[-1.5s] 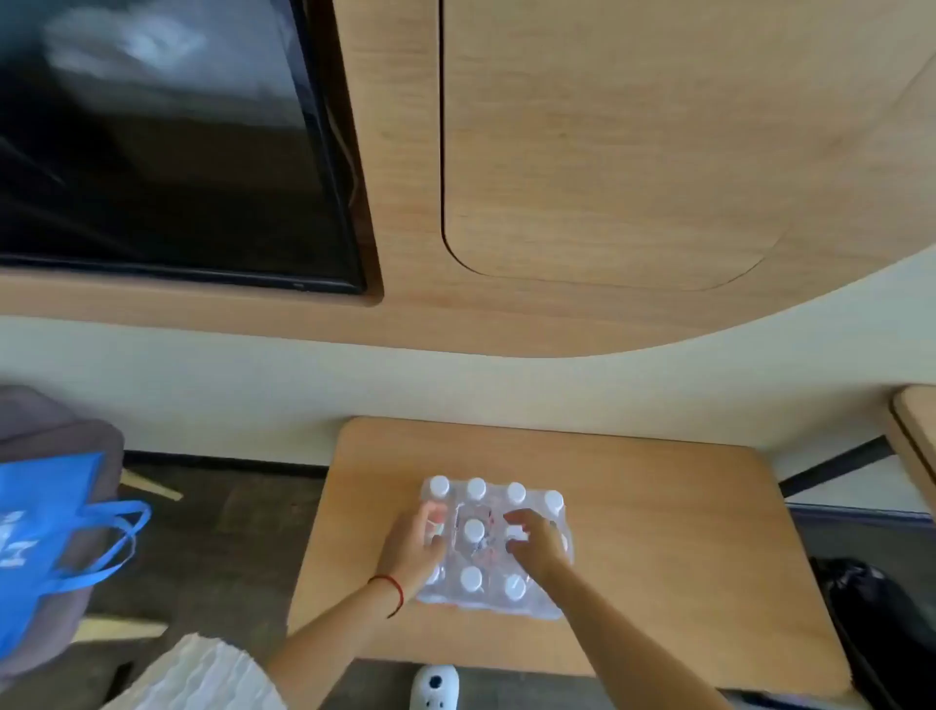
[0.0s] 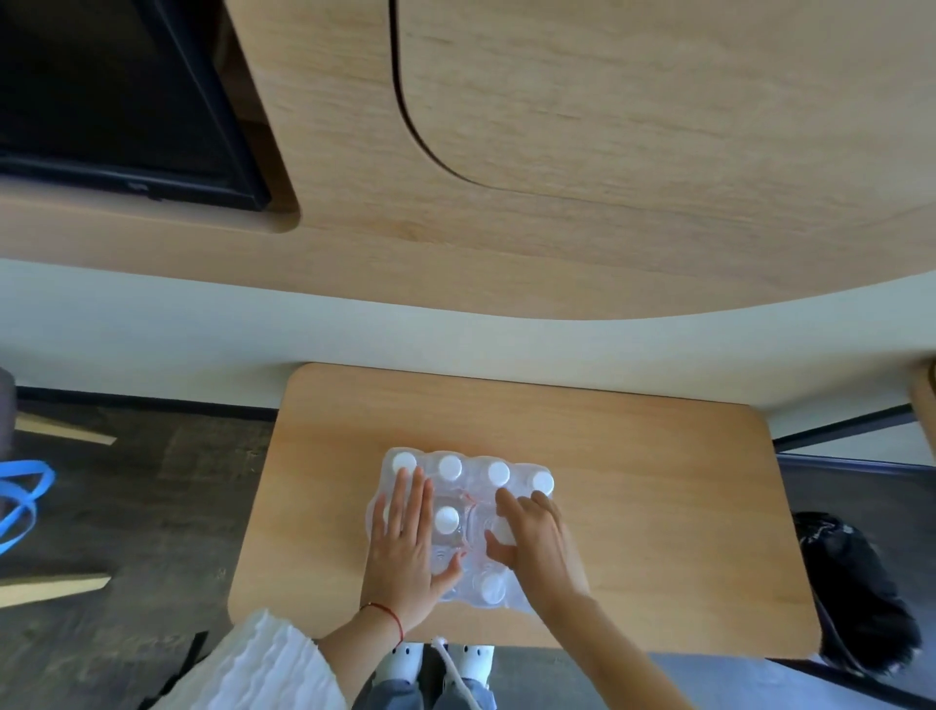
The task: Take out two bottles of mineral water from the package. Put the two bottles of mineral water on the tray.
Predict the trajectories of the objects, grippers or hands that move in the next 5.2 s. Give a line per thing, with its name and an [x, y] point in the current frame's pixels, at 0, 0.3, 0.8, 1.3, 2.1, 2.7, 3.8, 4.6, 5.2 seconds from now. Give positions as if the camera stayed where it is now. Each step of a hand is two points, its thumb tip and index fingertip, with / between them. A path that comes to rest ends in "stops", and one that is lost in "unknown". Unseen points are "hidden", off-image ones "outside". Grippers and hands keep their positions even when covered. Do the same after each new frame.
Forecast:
clear water bottle with white cap and red-white label: [502, 536] [519, 546] [400, 515] [388, 519] [470, 485] outside outside outside outside
clear water bottle with white cap and red-white label: [446, 527] [446, 527] [446, 527] [446, 531] [779, 652] hidden hidden outside outside
left hand: [464, 544]/[423, 483] [494, 577]/[450, 467] [448, 550]/[421, 496] [424, 546]/[402, 489] [530, 521]/[530, 469] outside outside outside outside
right hand: [488, 522]/[496, 501] [514, 529]/[551, 513] [451, 506]/[459, 466] [437, 533]/[438, 502] outside/[806, 430] unknown

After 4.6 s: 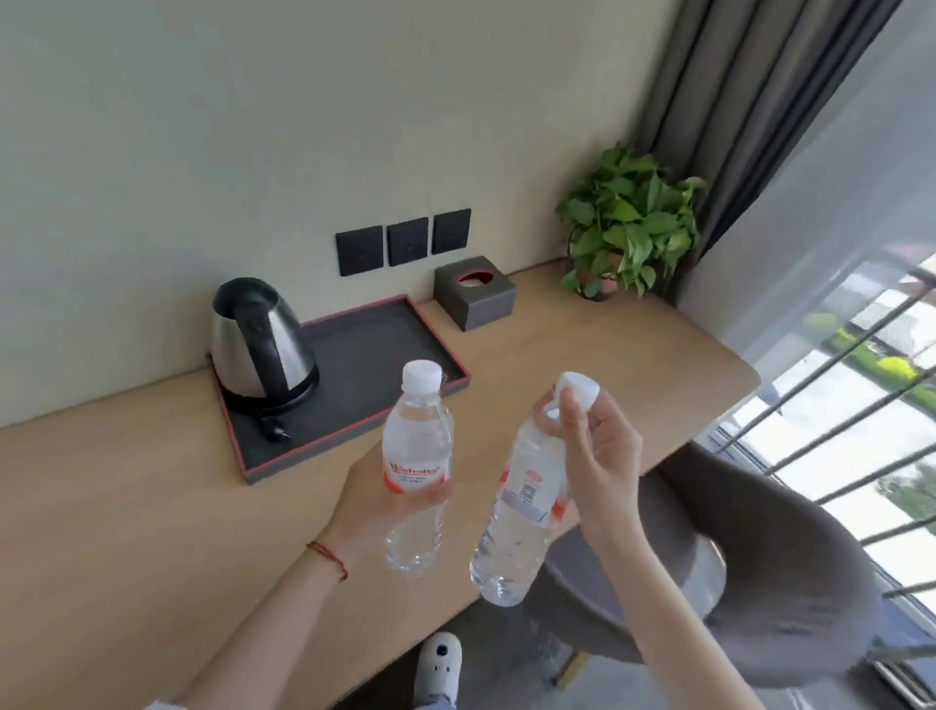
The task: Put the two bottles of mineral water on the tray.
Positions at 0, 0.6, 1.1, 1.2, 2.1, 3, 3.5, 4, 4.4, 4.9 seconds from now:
clear water bottle with white cap and red-white label: [417, 470] [424, 411] [428, 408] [428, 398] [434, 403] [435, 389] [431, 379] [372, 310] [345, 284] [353, 288]
clear water bottle with white cap and red-white label: [531, 492] [478, 371] [485, 373] [485, 371] [404, 286] [376, 269] [375, 270] [384, 266] stops
left hand: [461, 491]/[437, 456] [454, 433]/[427, 399] [466, 424]/[428, 395] [463, 405]/[410, 375] [438, 363]/[420, 363] [436, 364]/[423, 365] [439, 362]/[417, 362] [373, 281]/[349, 275] [331, 265]/[337, 254] [336, 264]/[341, 256]
right hand: [564, 386]/[542, 399] [476, 356]/[474, 352] [480, 365]/[474, 352] [477, 364]/[475, 352] [385, 248]/[396, 240] [371, 243]/[360, 236] [363, 248]/[350, 233] [376, 234]/[364, 235] stops

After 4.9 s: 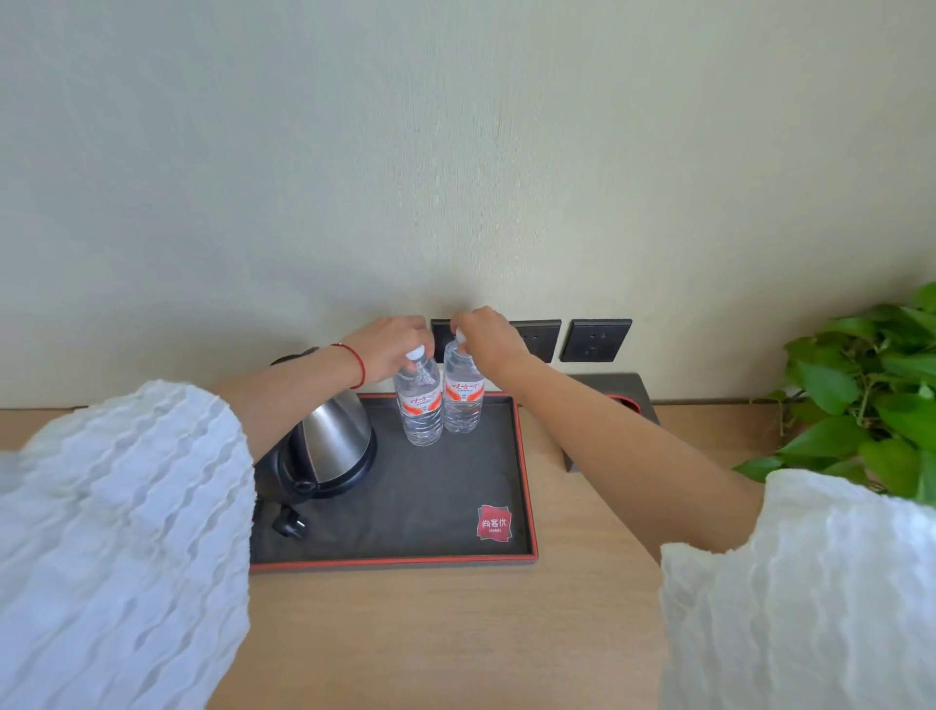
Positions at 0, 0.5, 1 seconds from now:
left hand: [409, 365]/[422, 354] [409, 337]/[430, 341] [403, 337]/[431, 332]

